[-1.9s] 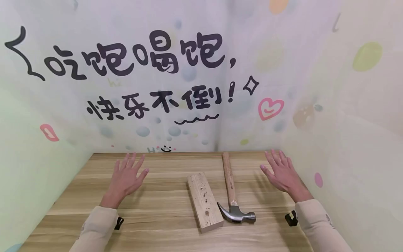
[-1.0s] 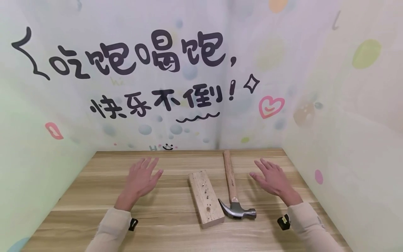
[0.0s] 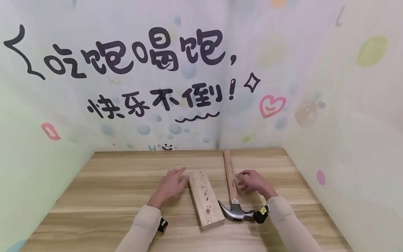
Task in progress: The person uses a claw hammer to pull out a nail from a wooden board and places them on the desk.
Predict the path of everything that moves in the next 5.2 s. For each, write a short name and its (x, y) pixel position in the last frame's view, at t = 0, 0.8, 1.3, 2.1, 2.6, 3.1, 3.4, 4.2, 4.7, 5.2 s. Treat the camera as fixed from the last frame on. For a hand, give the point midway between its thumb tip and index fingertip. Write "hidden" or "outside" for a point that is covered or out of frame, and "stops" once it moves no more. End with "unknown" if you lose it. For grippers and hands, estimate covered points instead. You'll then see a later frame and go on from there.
claw hammer with wooden handle: (232, 188) (232, 188) (234, 188) (242, 185) (244, 183) (247, 182) (240, 180) (212, 177) (201, 177) (201, 175)
left hand: (186, 171) (197, 170) (198, 173) (198, 173) (200, 173) (198, 174) (198, 174) (197, 173) (197, 179) (197, 178)
right hand: (236, 176) (230, 179) (232, 179) (235, 171) (238, 168) (242, 170) (233, 171) (197, 172) (187, 176) (183, 174)

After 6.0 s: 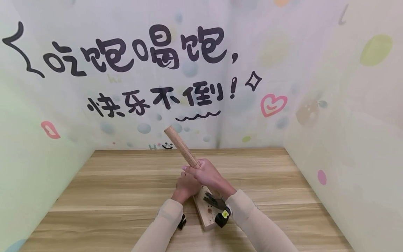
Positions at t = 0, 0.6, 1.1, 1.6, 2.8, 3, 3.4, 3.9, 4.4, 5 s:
claw hammer with wooden handle: (203, 175) (206, 176) (207, 176) (210, 175) (228, 172) (229, 169) (231, 161) (231, 158) stops
small metal nail: (207, 195) (207, 195) (207, 195) (207, 195) (211, 194) (211, 192) (212, 186) (211, 184) (211, 184) (207, 183)
left hand: (198, 174) (197, 175) (198, 175) (199, 171) (199, 173) (199, 173) (196, 171) (197, 174) (209, 186) (208, 190)
right hand: (188, 172) (191, 172) (193, 172) (195, 171) (218, 167) (219, 165) (221, 159) (221, 156) stops

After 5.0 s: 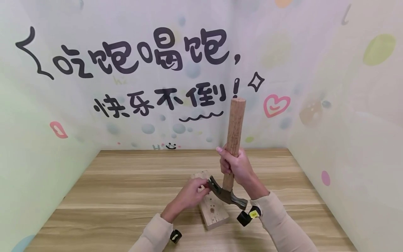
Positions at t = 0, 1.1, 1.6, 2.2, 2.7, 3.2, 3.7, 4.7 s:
claw hammer with wooden handle: (231, 157) (226, 169) (225, 171) (225, 172) stops
small metal nail: (210, 183) (190, 182) (179, 185) (173, 191) (172, 192) (172, 194) (172, 196) hidden
left hand: (211, 190) (191, 181) (180, 185) (172, 193) (170, 194) (171, 194) (171, 194) (194, 172)
right hand: (221, 154) (217, 165) (215, 167) (214, 170) stops

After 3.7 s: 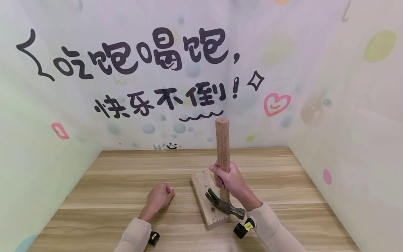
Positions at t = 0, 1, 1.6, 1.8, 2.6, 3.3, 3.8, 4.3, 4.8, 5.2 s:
claw hammer with wooden handle: (224, 173) (224, 174) (224, 173) (222, 172) (211, 167) (207, 166) (207, 168) (207, 167) (208, 168) (211, 169)
left hand: (172, 193) (195, 172) (199, 171) stops
right hand: (213, 172) (212, 172) (212, 169) (210, 168) (199, 165) (195, 162) (196, 162) (196, 163) (198, 163) (200, 164)

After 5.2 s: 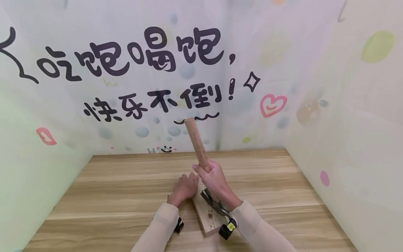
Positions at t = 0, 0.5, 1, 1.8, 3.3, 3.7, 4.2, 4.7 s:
claw hammer with wooden handle: (208, 174) (219, 178) (221, 179) (224, 176) (229, 170) (227, 171) stops
left hand: (195, 177) (196, 176) (196, 176) (196, 176) (200, 181) (205, 187) (205, 191) (205, 195)
right hand: (196, 169) (207, 176) (210, 176) (212, 173) (218, 164) (216, 165) stops

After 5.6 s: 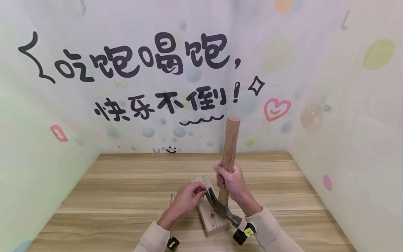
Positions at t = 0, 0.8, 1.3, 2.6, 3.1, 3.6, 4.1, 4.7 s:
small metal nail: (207, 191) (188, 193) (172, 193) (168, 197) stops
left hand: (205, 192) (189, 190) (172, 193) (167, 197) (167, 195) (182, 183) (197, 177) (199, 176)

